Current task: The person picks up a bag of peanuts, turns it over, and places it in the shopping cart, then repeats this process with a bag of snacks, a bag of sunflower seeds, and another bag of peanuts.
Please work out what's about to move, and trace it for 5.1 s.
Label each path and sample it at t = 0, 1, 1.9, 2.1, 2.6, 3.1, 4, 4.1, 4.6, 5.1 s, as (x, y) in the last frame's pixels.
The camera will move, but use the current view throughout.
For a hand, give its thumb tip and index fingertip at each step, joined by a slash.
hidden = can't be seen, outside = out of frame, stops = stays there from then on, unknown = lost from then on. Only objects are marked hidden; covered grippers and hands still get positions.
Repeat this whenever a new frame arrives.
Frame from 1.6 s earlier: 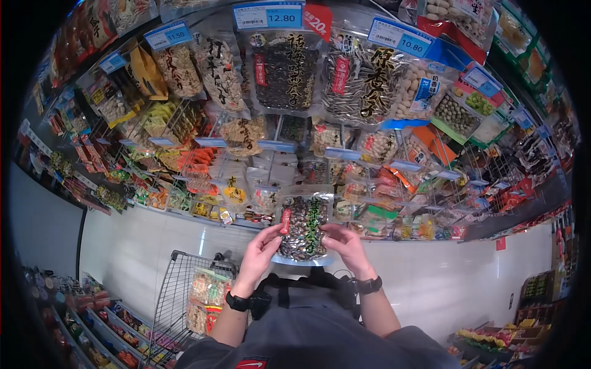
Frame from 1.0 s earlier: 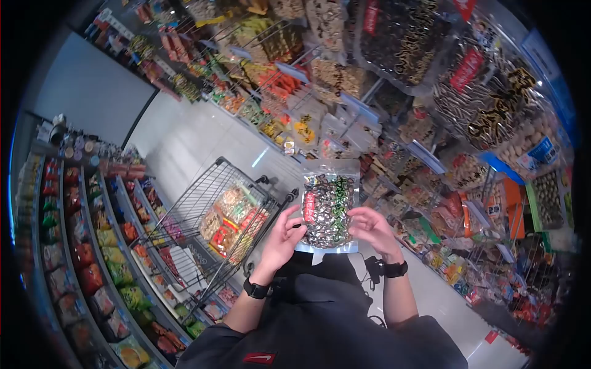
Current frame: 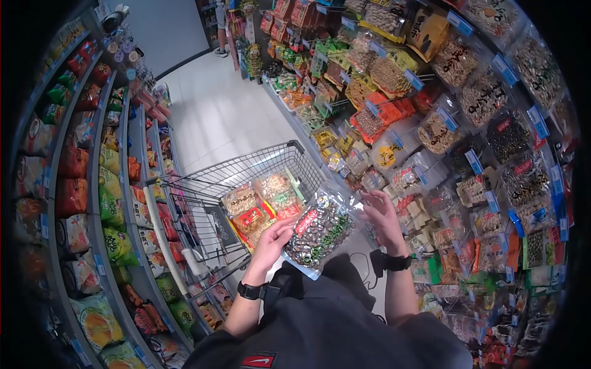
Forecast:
clear bag of dark seeds with green lettering: (320, 228) (279, 204) (302, 219) (300, 219) (296, 221) (296, 221) (296, 221) (296, 221) hidden hidden
left hand: (292, 232)/(294, 218) (254, 192)/(249, 197) (285, 205)/(277, 209) (285, 207)/(275, 210) (279, 205)/(277, 210) (289, 245)/(281, 241) (305, 264)/(293, 254) (309, 264)/(296, 250) (393, 241)/(384, 225) (450, 206)/(449, 206)
right hand: (367, 208)/(370, 193) (288, 183)/(290, 181) (306, 201)/(314, 196) (305, 201)/(313, 196) (309, 191)/(310, 193) (327, 228)/(327, 226) (385, 293)/(382, 291) (396, 296)/(392, 293) (427, 288)/(422, 284) (440, 241)/(436, 238)

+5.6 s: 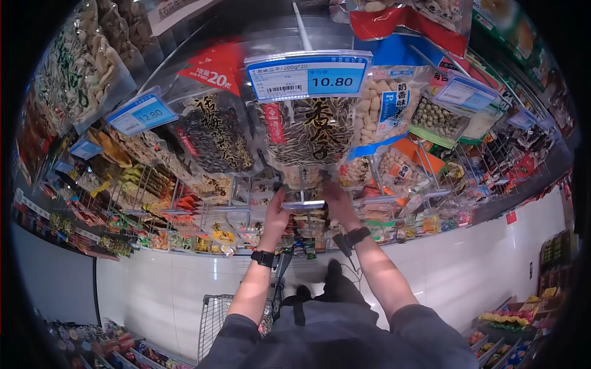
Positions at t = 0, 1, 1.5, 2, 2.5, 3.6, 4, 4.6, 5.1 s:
gold-topped bag of peanuts: (304, 184) (304, 213) (308, 240) (321, 261) (343, 276) (309, 291) (321, 274) (305, 278) (308, 285)
left hand: (292, 203)/(283, 190) (291, 224)/(283, 220) (299, 260)/(301, 247) (320, 282)/(318, 271) (349, 294)/(343, 284) (285, 293)/(289, 287) (308, 318)/(296, 288) (298, 320)/(284, 285) (287, 325)/(293, 293)
right hand: (323, 196)/(325, 184) (314, 228)/(317, 218) (313, 268)/(321, 246) (328, 291)/(327, 270) (366, 301)/(355, 285) (315, 324)/(317, 299) (334, 305)/(329, 288) (327, 307)/(321, 289) (317, 307)/(316, 289)

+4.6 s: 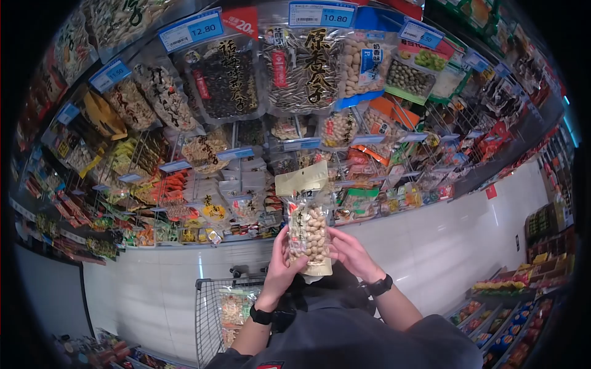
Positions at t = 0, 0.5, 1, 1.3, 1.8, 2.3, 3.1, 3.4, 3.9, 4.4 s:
gold-topped bag of peanuts: (307, 221) (309, 231) (307, 234) (303, 240) (313, 239) (325, 231) (310, 239) (311, 238) (308, 235) (307, 234)
left hand: (308, 257)/(288, 227) (298, 265)/(297, 238) (302, 260)/(300, 244) (298, 261)/(298, 251) (307, 259)/(291, 240) (310, 263)/(302, 246) (277, 263)/(305, 251) (288, 263)/(306, 254) (287, 250)/(299, 245) (302, 262)/(297, 245)
right hand: (335, 239)/(324, 227) (323, 249)/(319, 233) (330, 257)/(330, 235) (326, 264)/(323, 242) (325, 267)/(320, 248) (339, 253)/(333, 238) (331, 251)/(322, 239) (334, 252)/(324, 245) (331, 260)/(323, 239) (329, 256)/(325, 235)

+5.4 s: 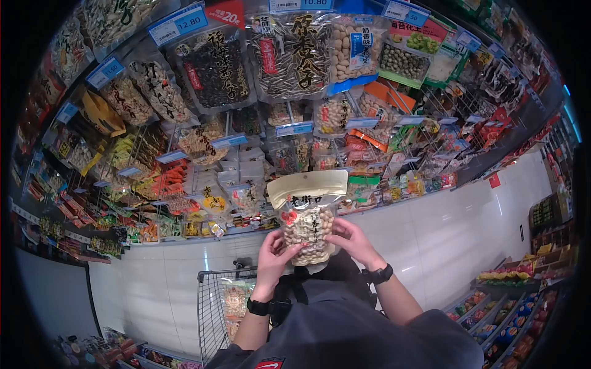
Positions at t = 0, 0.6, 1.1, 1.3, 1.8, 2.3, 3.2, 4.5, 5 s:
gold-topped bag of peanuts: (308, 219) (312, 219) (314, 227) (314, 228) (312, 210) (346, 202) (309, 287) (246, 314) (243, 295)
left hand: (298, 247)/(289, 230) (288, 239)/(286, 222) (277, 235)/(290, 226) (276, 233)/(291, 224) (314, 238)/(288, 217) (360, 233)/(329, 216) (313, 323)/(289, 321) (238, 332)/(244, 334) (241, 308)/(241, 312)
right hand: (328, 238)/(324, 219) (334, 227)/(335, 207) (346, 218)/(335, 228) (345, 218)/(334, 223) (342, 225)/(336, 212) (371, 186)/(365, 183) (323, 255)/(318, 257) (238, 296)/(235, 293) (243, 291)/(238, 283)

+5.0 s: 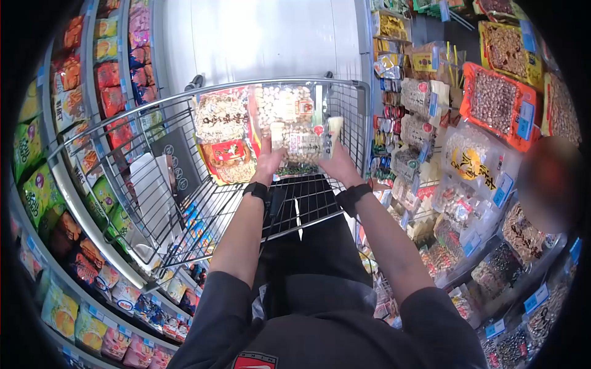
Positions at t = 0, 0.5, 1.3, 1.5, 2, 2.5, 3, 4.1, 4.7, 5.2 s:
gold-topped bag of peanuts: (306, 142) (290, 140) (306, 189) stops
left hand: (284, 148)/(272, 135) (268, 147)/(258, 136) (276, 175)/(269, 164) (282, 213)/(277, 198) (276, 262)/(279, 250) (284, 251)/(278, 232) (288, 257)/(280, 245) (315, 299)/(301, 277) (322, 308)/(311, 281) (323, 295)/(314, 277)
right hand: (320, 158)/(331, 142) (330, 145)/(329, 134) (334, 183)/(333, 174) (350, 217)/(350, 207) (332, 298)/(333, 290) (349, 322)/(351, 315) (361, 326)/(361, 321) (346, 323)/(346, 318) (365, 319)/(364, 313) (382, 322)/(382, 317)

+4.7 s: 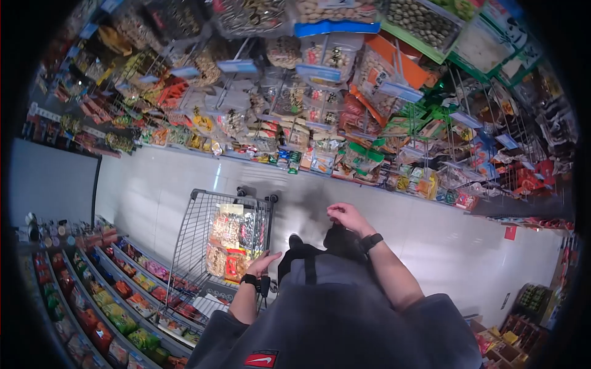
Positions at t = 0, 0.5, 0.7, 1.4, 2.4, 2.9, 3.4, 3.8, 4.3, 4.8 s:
clear bag of peanuts with red and yellow labels: (328, 57) (328, 57) (328, 57) (328, 57) (328, 57) (321, 69) (327, 81) (315, 120) (310, 146) (310, 144)
left hand: (281, 254)/(268, 252) (294, 249)/(285, 249) (299, 243)/(296, 249) (303, 238)/(308, 245) (305, 118)/(300, 104) (305, 82)/(292, 65) (299, 80)/(296, 73) (285, 119)/(296, 114) (304, 150)/(309, 144) (305, 147)/(310, 141)
right hand: (330, 211)/(328, 210) (371, 183)/(366, 182) (379, 180)/(373, 179) (375, 190)/(371, 191) (337, 100)/(345, 87) (325, 76)/(338, 72) (328, 95)/(332, 94) (326, 132)/(324, 133) (316, 160)/(321, 151) (314, 171)/(322, 152)

